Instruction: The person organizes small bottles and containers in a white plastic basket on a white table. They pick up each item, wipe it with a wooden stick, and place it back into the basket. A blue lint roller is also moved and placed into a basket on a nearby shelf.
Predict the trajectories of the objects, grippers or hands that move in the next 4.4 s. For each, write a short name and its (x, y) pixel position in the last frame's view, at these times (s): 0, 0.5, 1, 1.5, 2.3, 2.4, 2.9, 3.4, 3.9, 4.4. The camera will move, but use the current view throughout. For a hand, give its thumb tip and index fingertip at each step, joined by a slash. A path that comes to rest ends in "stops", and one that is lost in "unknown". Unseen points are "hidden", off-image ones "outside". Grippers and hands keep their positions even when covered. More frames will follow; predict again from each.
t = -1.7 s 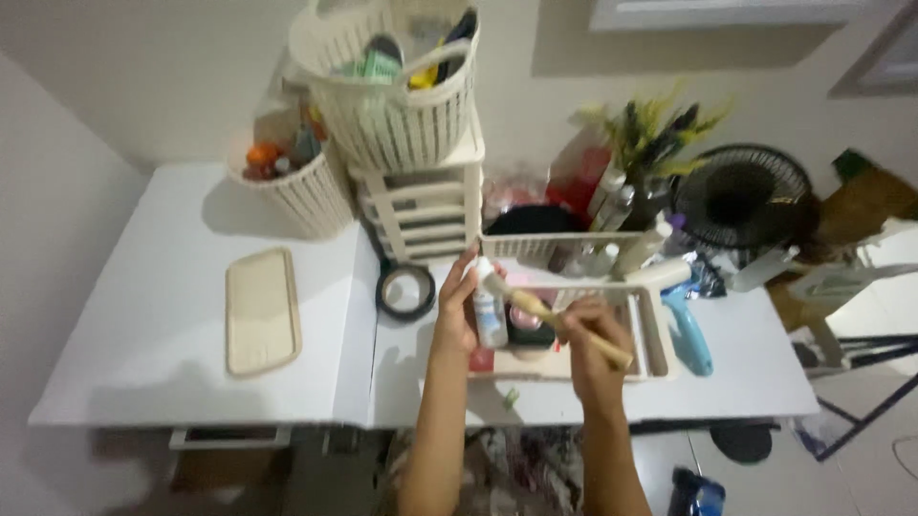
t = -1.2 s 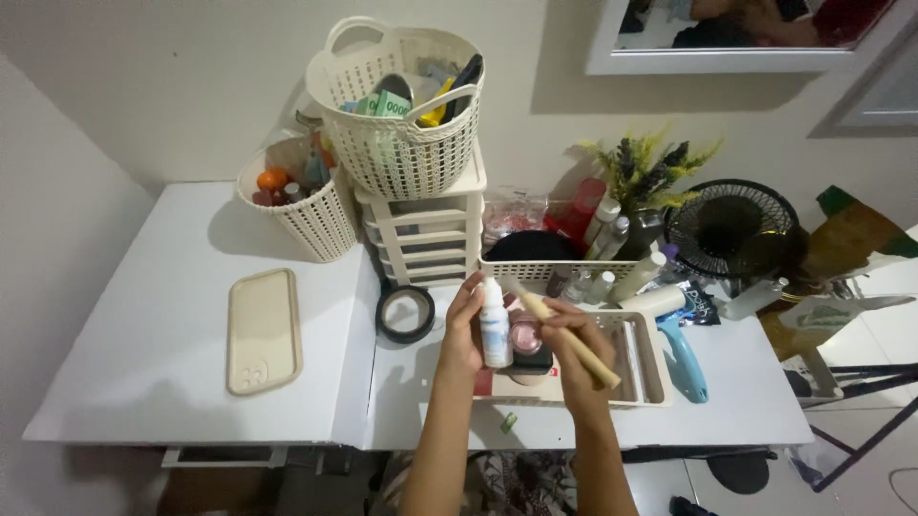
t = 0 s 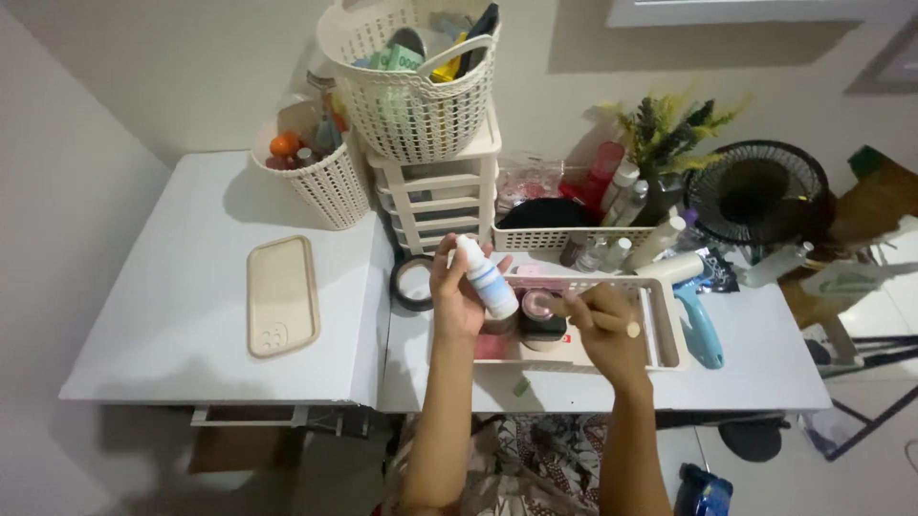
wooden-handled brush: (585, 314) (680, 334) (670, 326) (658, 326) (675, 321) (687, 318) (716, 310) (709, 305) (656, 277) (583, 286)
small white bottle with blue label: (488, 281) (546, 312) (537, 332) (525, 337) (520, 344) stops
small clear glass perfume bottle: (591, 255) (591, 255) (591, 255) (591, 255) (591, 255) (591, 255) (576, 253) (559, 250) (540, 246) (508, 283)
left hand: (460, 250)/(455, 237) (564, 303)/(556, 275) (551, 342)/(545, 318) (534, 354)/(531, 334) (586, 257)/(578, 245) (592, 250)/(585, 238) (595, 247)/(591, 231) (595, 245)/(591, 241) (543, 214)/(545, 208) (499, 245)/(513, 243)
right hand: (568, 295)/(577, 311) (668, 299)/(655, 319) (663, 295)/(646, 314) (650, 297)/(635, 314) (650, 298)/(653, 300) (666, 294)/(665, 301) (709, 290)/(697, 298) (702, 289)/(697, 293) (654, 274)/(667, 272) (568, 282)/(583, 278)

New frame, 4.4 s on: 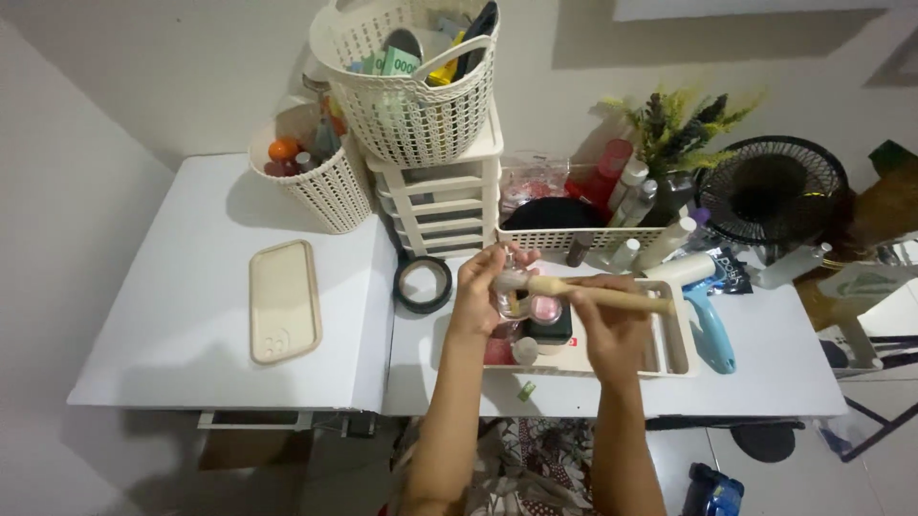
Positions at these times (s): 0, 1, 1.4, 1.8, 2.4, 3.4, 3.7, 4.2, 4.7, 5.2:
wooden-handled brush: (588, 294) (630, 307) (629, 306) (587, 311) (569, 313) (594, 301) (580, 319) (548, 323) (564, 323) (588, 288)
small clear glass perfume bottle: (512, 288) (505, 296) (487, 290) (488, 293) (485, 303) (575, 319) (571, 346) (550, 349) (561, 347) (583, 312)
left hand: (502, 249)/(517, 247) (525, 289)/(485, 234) (456, 252)/(459, 234) (463, 249)/(480, 238) (470, 267)/(499, 227) (556, 315)/(544, 248) (532, 271)/(535, 245) (538, 274)/(534, 256) (537, 267)/(529, 251) (560, 273)/(551, 255)
right hand: (572, 289)/(589, 286) (611, 295)/(631, 299) (609, 294)/(621, 297) (578, 309)/(596, 306) (544, 319)/(561, 310) (559, 333)/(578, 307) (573, 359)/(585, 326) (548, 358)/(553, 323) (562, 359)/(572, 334) (588, 315)/(594, 295)

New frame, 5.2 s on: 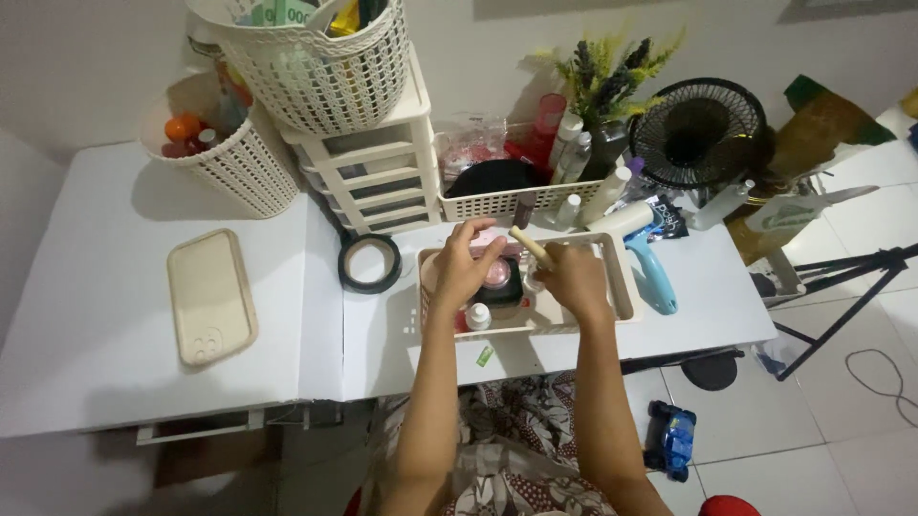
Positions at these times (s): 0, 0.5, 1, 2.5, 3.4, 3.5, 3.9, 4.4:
wooden-handled brush: (536, 251) (555, 242) (575, 242) (765, 208) (555, 261) (546, 249) (547, 246) (538, 243)
frosted spray bottle: (721, 205) (721, 205) (721, 205) (703, 205) (439, 258) (439, 249) (440, 247) (428, 283)
left hand: (505, 239)/(495, 222) (503, 229)/(491, 212) (548, 253)/(534, 254) (605, 222)/(609, 212) (450, 263)/(448, 243) (452, 262)/(450, 233) (451, 257)/(448, 236) (391, 276)/(443, 204)
right hand: (539, 278)/(543, 257) (544, 263)/(554, 243) (543, 254)/(550, 254) (703, 199)/(774, 173) (565, 236)/(533, 244) (534, 226)/(523, 233) (529, 217)/(520, 224) (514, 216)/(507, 235)

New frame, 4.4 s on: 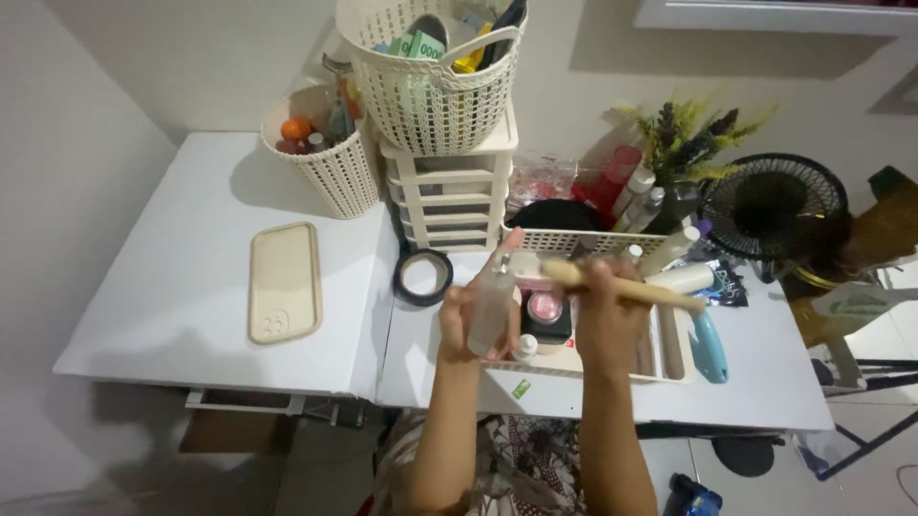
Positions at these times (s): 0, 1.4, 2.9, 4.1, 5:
wooden-handled brush: (610, 285) (658, 282) (665, 274) (698, 254) (591, 286)
frosted spray bottle: (491, 305) (499, 267) (611, 307) stops
tall cream lotion bottle: (668, 251) (668, 251) (668, 251) (592, 285) (513, 259)
left hand: (462, 292)/(518, 233) (489, 249)/(506, 220) (578, 284)/(585, 262) (594, 296)/(587, 259) (454, 286)/(470, 213)
right hand: (590, 256)/(579, 273) (627, 265)/(618, 268) (643, 298)/(659, 281) (638, 257)/(641, 240) (553, 265)/(547, 251)

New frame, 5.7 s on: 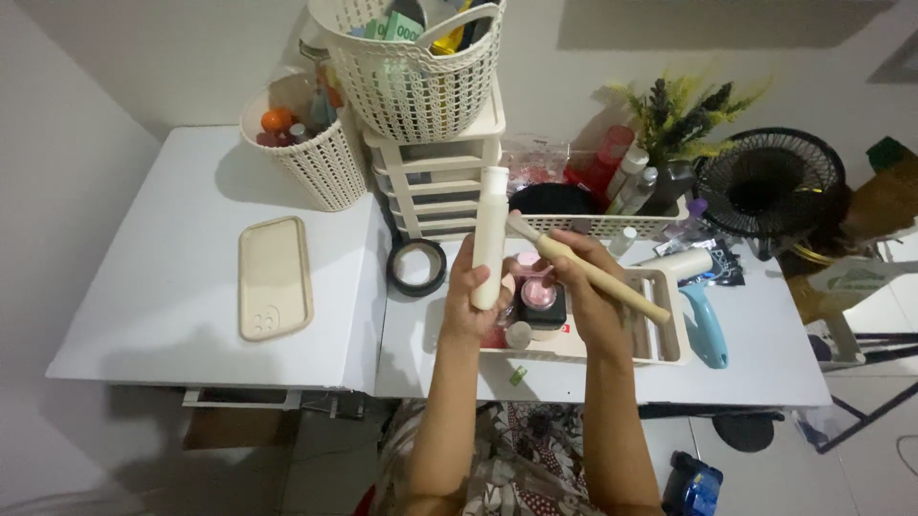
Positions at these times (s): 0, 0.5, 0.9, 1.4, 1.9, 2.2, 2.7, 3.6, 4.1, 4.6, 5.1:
wooden-handled brush: (590, 271) (589, 284) (605, 282) (691, 296) (731, 316) (680, 294) (665, 289) (701, 301) (673, 292) (643, 290) (715, 298)
tall cream lotion bottle: (489, 239) (480, 235) (494, 248) (563, 274) (676, 307) (654, 294) (649, 288) (668, 297) (645, 289) (635, 283) (635, 284)
left hand: (491, 269)/(490, 233) (455, 250)/(480, 241) (466, 268)/(486, 257) (528, 289)/(548, 272) (609, 276)/(607, 255) (583, 290)/(582, 279) (572, 297)/(574, 290) (606, 291)/(603, 274) (589, 301)/(594, 294) (596, 299)/(612, 292) (578, 273)/(581, 246)
right hand: (559, 256)/(558, 231) (540, 260)/(537, 249) (583, 259)/(576, 232) (643, 271)/(669, 251) (689, 280)/(762, 274) (645, 279)/(697, 261) (635, 277)/(673, 257) (667, 286)/(711, 259) (633, 277)/(676, 255) (617, 277)/(650, 256) (701, 258)/(716, 251)

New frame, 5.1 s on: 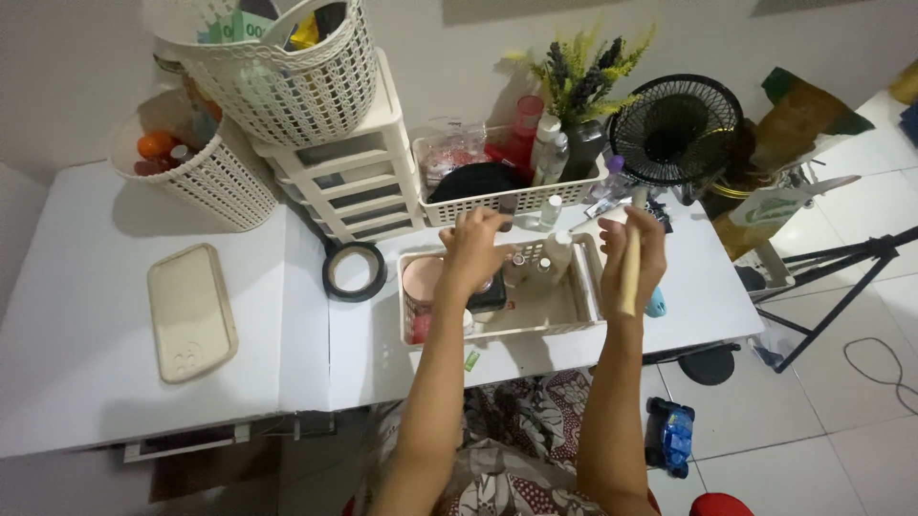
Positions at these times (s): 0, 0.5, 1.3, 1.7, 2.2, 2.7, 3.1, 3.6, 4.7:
wooden-handled brush: (633, 255) (636, 241) (653, 247) (536, 284) (519, 267) (533, 275) (523, 273) (530, 274) (549, 261)
dark brown cosmetic tube: (505, 216) (506, 212) (495, 189) (435, 223) (420, 228) (423, 237) (414, 261) (433, 271) (439, 274)
left hand: (512, 251)/(510, 224) (510, 232)/(500, 217) (509, 197)/(489, 186) (457, 231)/(439, 216) (446, 234)/(428, 221) (437, 238)/(421, 219) (391, 243)/(426, 226) (440, 235)/(449, 218) (419, 232)/(440, 215)
right hand: (614, 218)/(627, 209) (589, 223)/(609, 208) (625, 215)/(632, 204) (486, 259)/(496, 242) (470, 247)/(476, 230) (484, 251)/(487, 231) (466, 272)/(466, 271) (481, 256)/(475, 252) (499, 260)/(490, 292)

